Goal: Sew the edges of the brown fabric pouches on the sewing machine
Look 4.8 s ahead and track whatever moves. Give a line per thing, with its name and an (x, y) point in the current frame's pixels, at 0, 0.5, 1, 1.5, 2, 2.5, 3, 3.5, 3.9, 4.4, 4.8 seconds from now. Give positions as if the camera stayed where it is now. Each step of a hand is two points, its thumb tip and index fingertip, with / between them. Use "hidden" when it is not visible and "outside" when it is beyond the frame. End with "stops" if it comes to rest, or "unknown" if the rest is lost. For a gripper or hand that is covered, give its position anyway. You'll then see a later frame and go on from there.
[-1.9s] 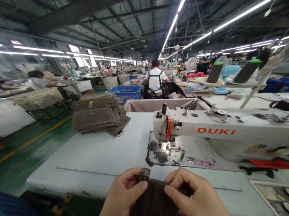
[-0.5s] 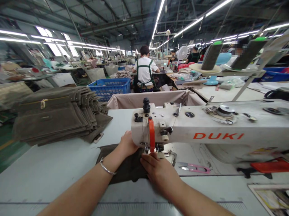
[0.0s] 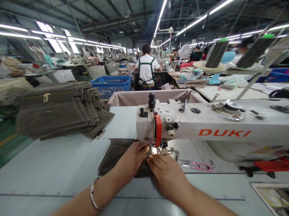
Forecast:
brown fabric pouch: (123, 157) (122, 157) (122, 159) (126, 156) (126, 157) (125, 154) (127, 147) (128, 147) (127, 146) (127, 144) (127, 137)
left hand: (146, 156)/(153, 152) (143, 158)/(151, 154) (144, 159)/(152, 154) (147, 179)/(152, 167) (143, 164)/(150, 159) (147, 165)/(156, 160) (148, 168)/(153, 166) (148, 166)/(154, 164) (150, 164)/(152, 167) (146, 162)/(152, 162) (147, 151)/(151, 153)
right hand: (152, 169)/(146, 162) (150, 171)/(144, 163) (151, 173)/(145, 164) (175, 165)/(167, 161) (160, 179)/(152, 174) (157, 182)/(150, 182) (160, 179)/(150, 175) (162, 175)/(157, 176) (162, 173)/(153, 169) (161, 170)/(151, 161) (160, 167)/(151, 159)

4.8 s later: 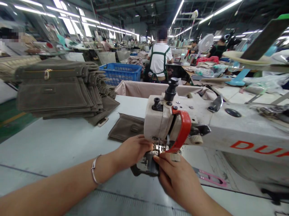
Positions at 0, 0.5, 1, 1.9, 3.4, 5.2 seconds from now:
brown fabric pouch: (130, 130) (126, 134) (124, 179) (126, 188) (142, 180) (135, 164)
left hand: (151, 149)/(154, 152) (149, 148)/(151, 153) (148, 161)/(154, 159) (141, 164)/(144, 168) (129, 166)/(131, 151) (143, 206)/(152, 211)
right hand: (162, 169)/(154, 158) (162, 169)/(154, 159) (163, 171)/(154, 162) (161, 177)/(148, 164) outside/(137, 211) (155, 210)/(148, 201)

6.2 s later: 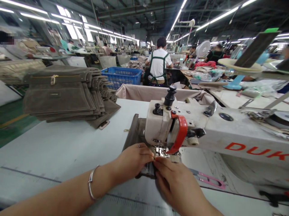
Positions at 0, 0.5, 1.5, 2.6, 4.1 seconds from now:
brown fabric pouch: (139, 137) (139, 129) (126, 168) (129, 147) (130, 137)
left hand: (150, 160)/(156, 161) (150, 148)/(153, 153) (144, 195)/(153, 178) (151, 164)/(157, 157) (153, 152)/(157, 154)
right hand: (161, 171)/(152, 162) (161, 168)/(153, 160) (166, 175)/(156, 172) (167, 170)/(155, 158) (163, 159)/(156, 152)

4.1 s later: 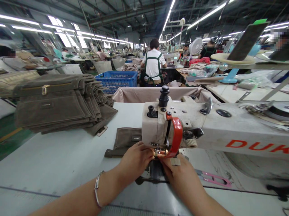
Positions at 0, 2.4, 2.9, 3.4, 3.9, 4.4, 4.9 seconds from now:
brown fabric pouch: (48, 103) (48, 103) (46, 102) (107, 181) (111, 196) outside outside
left hand: (154, 155)/(158, 157) outside/(8, 175) (39, 110)/(50, 107) (111, 189)/(114, 168) (127, 197)/(129, 193) outside (134, 199)/(134, 195)

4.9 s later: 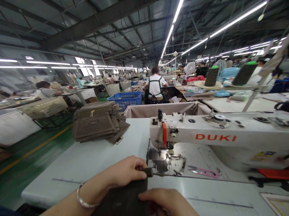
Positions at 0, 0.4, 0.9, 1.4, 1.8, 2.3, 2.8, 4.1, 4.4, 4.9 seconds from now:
brown fabric pouch: (126, 197) (138, 163) (139, 158) (139, 158) (138, 160) (139, 159) (140, 159) (142, 153) stops
left hand: (148, 177)/(147, 177) (154, 150)/(156, 150) (157, 157)/(162, 155) (157, 160)/(161, 158) (157, 161)/(161, 160) (158, 158)/(161, 158) (157, 178)/(161, 166) (158, 169)/(164, 167) (159, 172)/(164, 170) (159, 169)/(163, 171)
right hand: (153, 202)/(139, 194) (160, 169)/(154, 164) (162, 168)/(157, 162) (164, 166)/(158, 161) (164, 171)/(157, 163) (164, 172)/(156, 164) (186, 174)/(171, 167) (167, 178)/(161, 175) (169, 179)/(162, 176) (169, 178)/(163, 177)

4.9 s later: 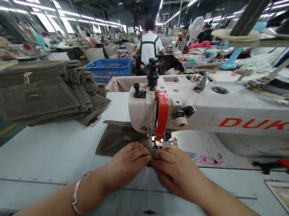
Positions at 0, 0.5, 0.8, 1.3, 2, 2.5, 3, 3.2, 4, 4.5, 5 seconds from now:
pink thread snips: (204, 160) (204, 160) (204, 160) (198, 157) (160, 148) (158, 148) (158, 148) (158, 148) (159, 149) (200, 162) (200, 162)
left hand: (147, 160)/(152, 161) (147, 159)/(152, 162) (144, 154)/(149, 158) (144, 154)/(151, 154) (146, 148)/(150, 151) (145, 148)/(148, 151) (145, 148)/(149, 150) (145, 149)/(149, 151) (145, 150)/(148, 155) (148, 158)/(153, 160) (146, 162)/(151, 161)
right hand: (159, 170)/(151, 169) (160, 167)/(149, 163) (160, 166)/(152, 164) (192, 156)/(187, 152) (160, 154)/(157, 152) (159, 153)/(155, 153) (159, 152)/(157, 154) (159, 153)/(157, 154) (163, 152)/(159, 152) (157, 166)/(152, 164) (157, 167)/(153, 167)

